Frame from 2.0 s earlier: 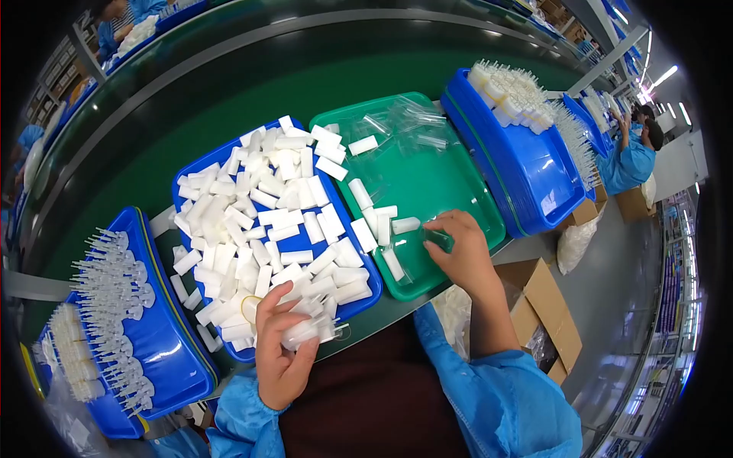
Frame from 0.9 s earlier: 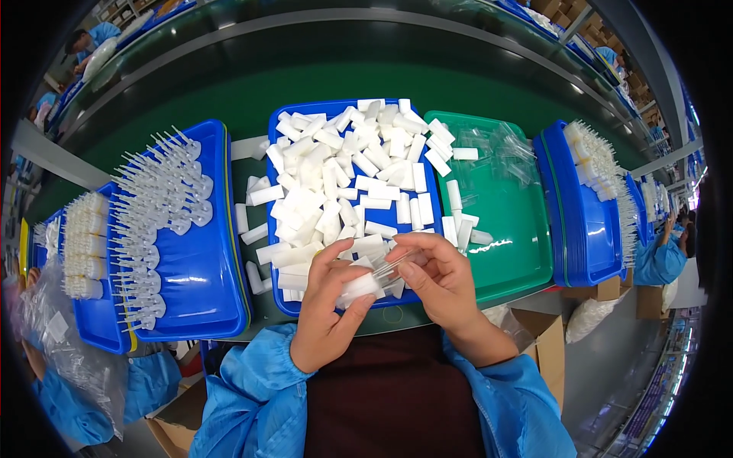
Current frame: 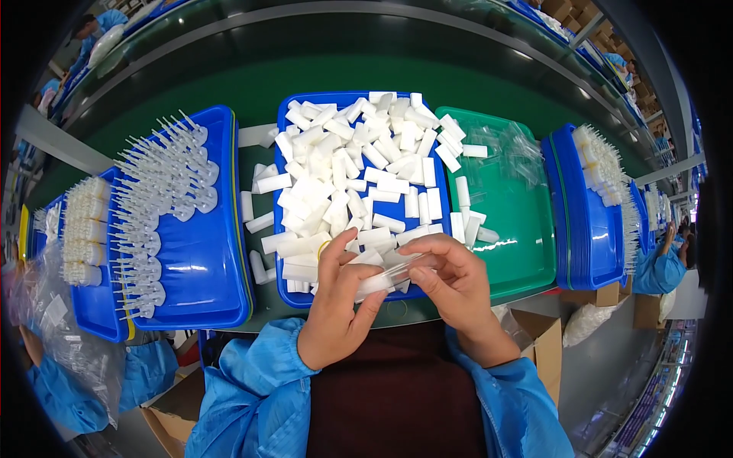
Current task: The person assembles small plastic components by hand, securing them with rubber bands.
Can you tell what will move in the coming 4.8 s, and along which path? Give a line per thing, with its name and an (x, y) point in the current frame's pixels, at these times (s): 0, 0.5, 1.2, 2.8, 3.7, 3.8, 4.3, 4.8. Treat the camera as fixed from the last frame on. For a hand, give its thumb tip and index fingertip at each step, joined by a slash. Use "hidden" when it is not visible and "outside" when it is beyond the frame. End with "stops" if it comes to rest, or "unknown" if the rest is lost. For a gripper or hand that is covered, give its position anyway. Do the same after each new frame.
bundle of white plastic wedge pieces: (371, 281) (374, 288) (380, 293) (379, 283) (367, 282) (367, 283) (374, 284) (376, 285)
clear plastic sleeve: hidden hidden hidden (453, 250) (404, 268) (405, 270) (410, 272) (414, 279)
left hand: (382, 293)/(378, 270) (386, 305)/(382, 272) (386, 321)/(379, 273) (383, 302)/(385, 277) (378, 293)/(375, 271) (379, 291)/(375, 273) (383, 296)/(380, 275) (390, 314)/(369, 259)
right hand: (413, 273)/(411, 248) (413, 285)/(410, 268) (391, 321)/(396, 316) (453, 256)/(451, 234) (413, 276)/(410, 256) (411, 277)/(410, 257) (417, 277)/(414, 257) (402, 292)/(402, 273)

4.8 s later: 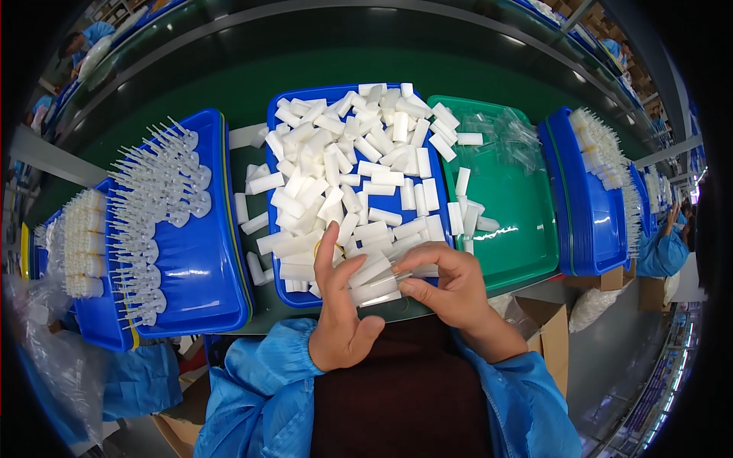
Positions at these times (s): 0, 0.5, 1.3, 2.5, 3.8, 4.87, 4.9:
bundle of white plastic wedge pieces: (374, 281) (385, 285) (384, 303) (366, 282) (369, 281) (381, 288) (381, 290)
clear plastic sleeve: hidden hidden hidden (411, 251) (410, 270) hidden hidden
left hand: (389, 309)/(366, 254) (378, 359)/(353, 264) (379, 323)/(381, 301) (374, 296)/(373, 272) (381, 293)/(375, 270) (384, 316)/(381, 274) (386, 315)/(386, 279)
right hand: (401, 286)/(401, 267) (398, 315)/(404, 299) (483, 164)/(483, 155) (407, 268)/(407, 224) (415, 277)/(412, 257) (395, 317)/(398, 311) (395, 317)/(397, 312)

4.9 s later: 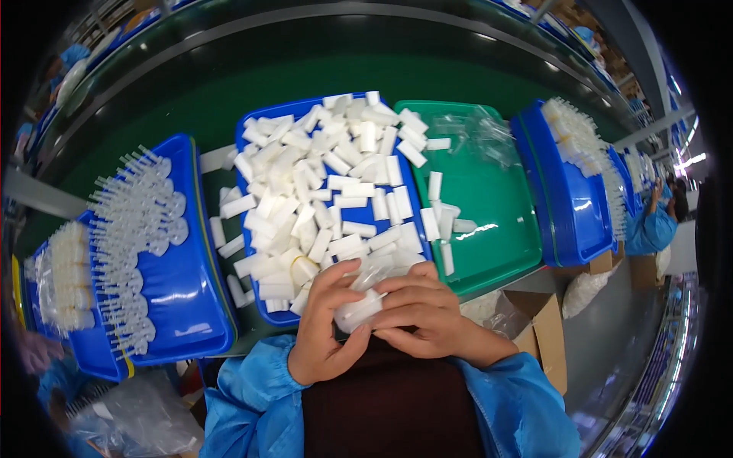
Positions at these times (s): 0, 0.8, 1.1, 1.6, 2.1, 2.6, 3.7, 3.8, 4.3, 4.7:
bundle of white plastic wedge pieces: (361, 303) (361, 309) (357, 307) (358, 294) (352, 293) (347, 293) (349, 290) (352, 291) stops
clear plastic sleeve: hidden hidden hidden (425, 249) (392, 267) (384, 275) (385, 277) (388, 274) (389, 289) hidden
left hand: (368, 328)/(364, 293) (365, 324)/(363, 303) (365, 323)/(359, 300) (366, 310)/(360, 286) (360, 307)/(355, 282) (357, 304)/(349, 280) (360, 300)/(352, 280) (363, 304)/(355, 282) (356, 317)/(328, 274) (357, 326)/(336, 290)
right hand: (377, 329)/(378, 324) (466, 161)/(460, 151) (465, 185)/(465, 175) (425, 259)/(435, 204) (391, 272)/(390, 238) (384, 281)/(386, 267) (383, 282)/(386, 267) (386, 282)/(386, 266) (385, 298)/(381, 286) (368, 318)/(366, 305)

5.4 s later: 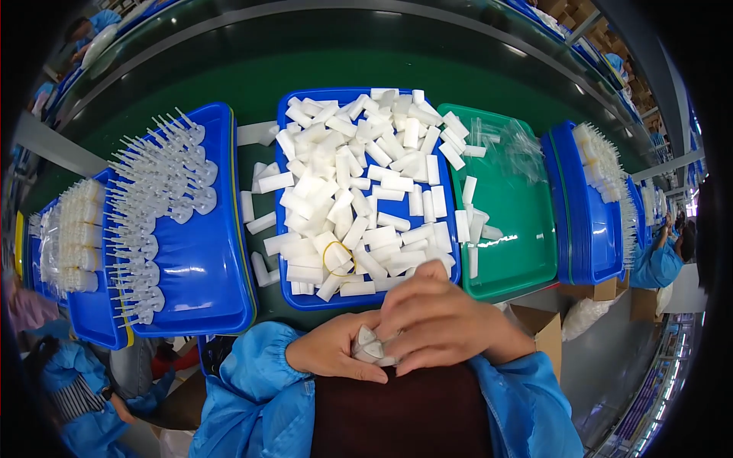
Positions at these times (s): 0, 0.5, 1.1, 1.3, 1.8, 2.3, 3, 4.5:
bundle of white plastic wedge pieces: (373, 346) (347, 336) (333, 310) (357, 321) (391, 343) (406, 306) (411, 288) (387, 283)
yellow rubber band: (338, 258) (348, 262) (360, 267) (399, 312) (403, 309) (406, 306) hidden (388, 281)
left hand: (382, 384)/(408, 330) (369, 365)/(370, 328) (365, 319)/(352, 302) (382, 343)/(382, 324) (397, 384)/(407, 370) (413, 354)/(422, 327) (426, 295)/(405, 200) (384, 287)/(399, 252)
right hand: (401, 371)/(394, 351) (339, 260)/(328, 252) (386, 263)/(381, 258) (399, 281)/(393, 275) (437, 257)/(421, 247) (434, 269)/(431, 270) (416, 365)/(375, 342) (400, 327)/(406, 247)

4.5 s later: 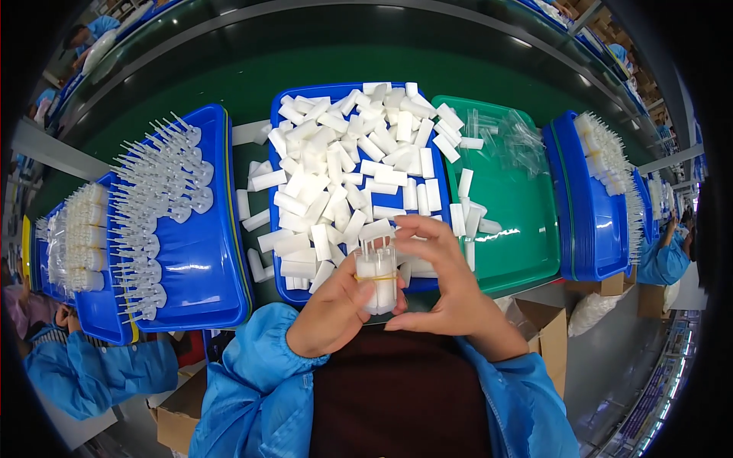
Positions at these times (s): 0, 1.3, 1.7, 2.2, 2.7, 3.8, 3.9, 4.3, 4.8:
bundle of white plastic wedge pieces: (377, 278) (389, 272) (396, 271) (399, 274) (406, 273) stops
yellow rubber band: (377, 277) (389, 272) (396, 272) (399, 274) (405, 272) stops
left hand: (373, 283)/(390, 247) (383, 280)/(387, 240) (381, 282)/(395, 241) (389, 285)/(394, 245) (389, 282)/(402, 253) (396, 288)/(400, 252) (396, 288)/(400, 253) (398, 288)/(406, 257) (387, 282)/(413, 260)
right hand: (389, 323)/(393, 242) (391, 300)/(393, 245) (390, 314)/(400, 239) (391, 302)/(397, 248) (393, 306)/(399, 242) (403, 302)/(407, 241) (403, 302)/(407, 241) (403, 301)/(411, 248) (403, 317)/(420, 237)

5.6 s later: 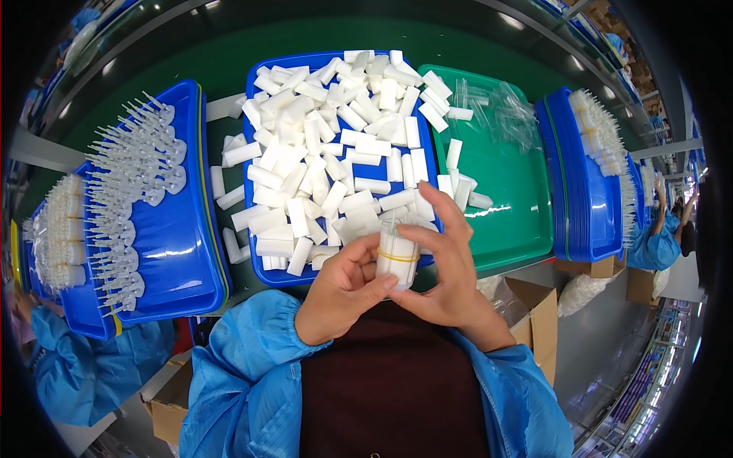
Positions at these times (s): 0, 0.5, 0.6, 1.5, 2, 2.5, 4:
bundle of white plastic wedge pieces: (397, 256) (405, 248) (405, 249) (408, 252) (405, 249) (398, 253) (602, 186)
yellow rubber band: (397, 255) (405, 246) (405, 247) (408, 254) (405, 248) (398, 254) (596, 186)
left hand: (390, 277)/(393, 235) (383, 264)/(395, 227) (384, 266)/(392, 227) (385, 270)/(390, 229) (387, 274)/(385, 231) (388, 268)/(391, 233) (313, 297)/(322, 277)
right hand: (389, 285)/(400, 229) (390, 286)/(414, 216) (390, 282)/(412, 216) (394, 291)/(420, 225) (392, 285)/(420, 223) (390, 287)/(415, 226) (593, 195)/(615, 176)

